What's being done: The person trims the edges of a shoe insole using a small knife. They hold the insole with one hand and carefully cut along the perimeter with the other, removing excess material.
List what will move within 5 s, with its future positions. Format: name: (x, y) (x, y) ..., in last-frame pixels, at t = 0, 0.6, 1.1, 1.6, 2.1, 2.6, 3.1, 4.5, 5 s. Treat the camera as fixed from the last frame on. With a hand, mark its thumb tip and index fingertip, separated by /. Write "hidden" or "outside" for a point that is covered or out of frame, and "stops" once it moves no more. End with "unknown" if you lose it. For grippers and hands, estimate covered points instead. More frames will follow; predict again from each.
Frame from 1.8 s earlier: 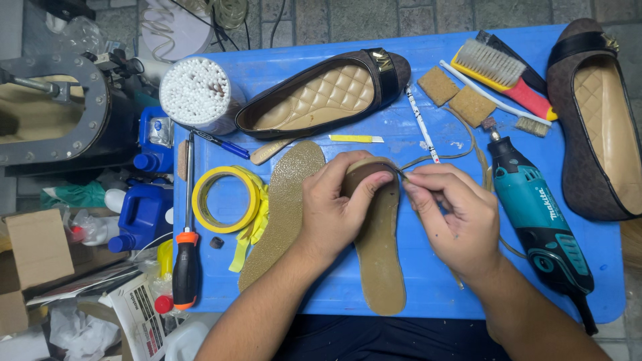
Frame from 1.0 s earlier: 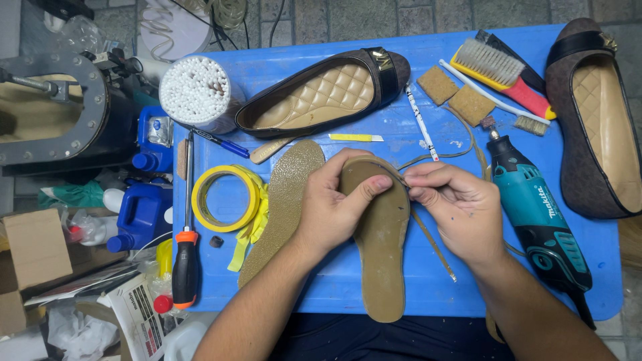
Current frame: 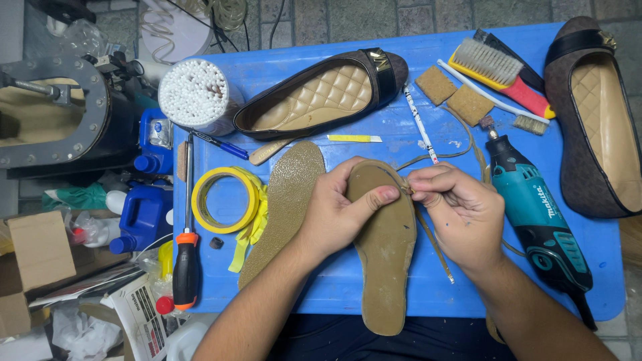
left hand: (395, 192)/(389, 181) (399, 197)/(394, 184) (404, 202)/(399, 190) (404, 201)/(400, 188) (406, 206)/(400, 188) (408, 206)/(400, 188) (397, 192)/(393, 179) (408, 201)/(399, 184) (408, 202)/(398, 185)

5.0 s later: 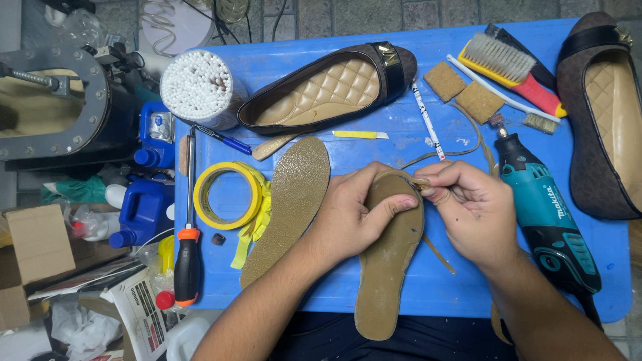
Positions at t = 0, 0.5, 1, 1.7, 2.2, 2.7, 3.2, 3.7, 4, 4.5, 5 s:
smooth tan insole: (387, 252) (388, 254) (386, 258) (387, 252) (369, 255) (366, 255) (365, 259) (372, 253) (391, 239) (367, 230) (357, 230)
left hand: (412, 201)/(401, 183) (414, 206)/(404, 188) (419, 219)/(413, 195) (413, 207)/(408, 185) (403, 207)/(405, 192) (403, 207)/(404, 195) (408, 217)/(407, 202) (414, 208)/(402, 201) (444, 219)/(420, 189) (420, 220)/(421, 199) (416, 222)/(420, 203)
right hand: (426, 188)/(426, 185) (425, 189)/(425, 186) (424, 191)/(421, 188) (431, 187)/(428, 150) (433, 206)/(416, 181) (434, 206)/(413, 176) (431, 208)/(412, 193) (435, 198)/(416, 184) (460, 203)/(455, 173) (436, 205)/(428, 189) (429, 205)/(423, 193)

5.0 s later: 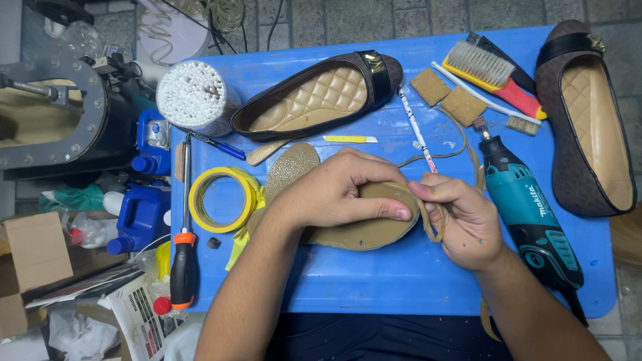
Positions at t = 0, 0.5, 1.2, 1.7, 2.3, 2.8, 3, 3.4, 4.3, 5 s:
smooth tan insole: (349, 229) (347, 229) (346, 232) (364, 223) (373, 219) (358, 150) (351, 172) (394, 209) (375, 207) (378, 217)
small yellow craft knife: hidden hidden hidden hidden hidden (449, 177) (470, 160) (433, 157) (388, 154) (388, 161)
left hand: (405, 220)/(409, 201) (406, 222)/(409, 202) (402, 228)/(399, 208) (411, 213)/(391, 176) (412, 203)/(402, 178) (369, 114)/(361, 101) (310, 88)/(325, 78) (336, 165)/(340, 162) (331, 160)/(336, 161) (321, 152)/(334, 159)
right hand: (420, 204)/(414, 193) (424, 207)/(415, 190) (425, 210)/(409, 196) (431, 206)/(422, 186) (429, 194)/(431, 156) (447, 187)/(473, 136) (455, 167)/(443, 163) (383, 182)/(391, 160) (349, 168)/(384, 173) (355, 173)/(384, 178)

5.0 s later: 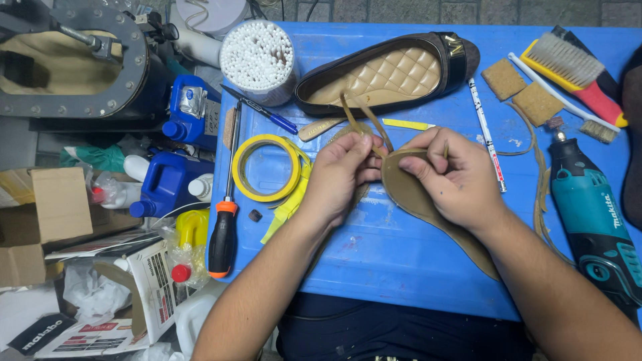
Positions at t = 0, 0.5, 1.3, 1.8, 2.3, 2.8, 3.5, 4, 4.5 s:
smooth tan insole: (426, 209) (434, 212) (407, 206) (397, 218) (390, 227) (394, 230) (391, 235) (388, 224) (414, 195)
small yellow craft knife: (445, 151) (478, 130) hidden hidden hidden hidden hidden hidden (496, 185)
left hand: (367, 137)/(379, 146) (402, 166)/(402, 152) (455, 155)/(454, 143) (452, 197)/(448, 175) (451, 211)/(451, 197) (451, 215)/(448, 199) (449, 222)/(447, 208) (448, 210)/(438, 190) (482, 211)/(447, 163)
right hand: (405, 161)/(439, 169) (428, 143)/(464, 156) (469, 163)/(463, 154) (458, 182)/(448, 155) (476, 206)/(475, 195) (469, 211)/(467, 201) (459, 207)/(464, 202) (468, 192)/(453, 189) (477, 192)/(472, 187)

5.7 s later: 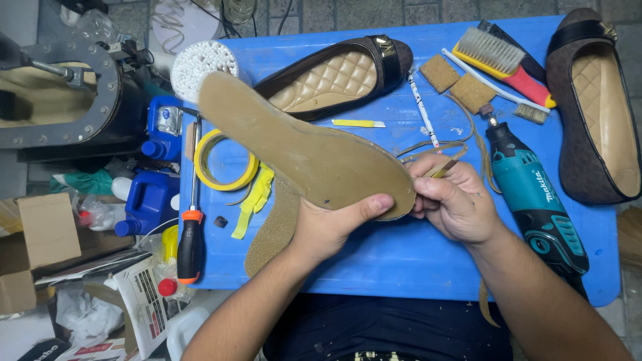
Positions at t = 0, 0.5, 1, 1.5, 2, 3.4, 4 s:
smooth tan insole: (313, 155) (325, 165) (311, 168) (298, 175) (309, 174) (306, 169) (311, 172)
small yellow craft knife: (442, 170) (429, 172) (394, 168) (389, 169) hidden hidden hidden
left hand: (387, 201)/(382, 175) (377, 193)/(377, 175) (362, 179)/(358, 165) (364, 179)/(365, 171) (369, 181)/(371, 174) (359, 176)/(361, 166) (371, 183)/(372, 174)
right hand: (424, 181)/(413, 182) (415, 177)/(405, 178) (396, 179)/(389, 164) (392, 180)/(389, 158) (394, 181)/(392, 161) (397, 183)/(396, 175) (400, 185)/(400, 180)

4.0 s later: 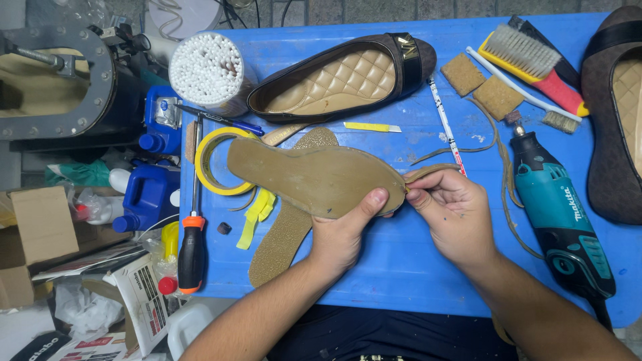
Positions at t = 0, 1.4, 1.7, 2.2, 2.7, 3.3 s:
left hand: (382, 193)/(382, 183) (388, 201)/(388, 187) (380, 197)/(377, 179) (386, 198)/(384, 188) (389, 201)/(387, 187) (393, 207)/(391, 188)

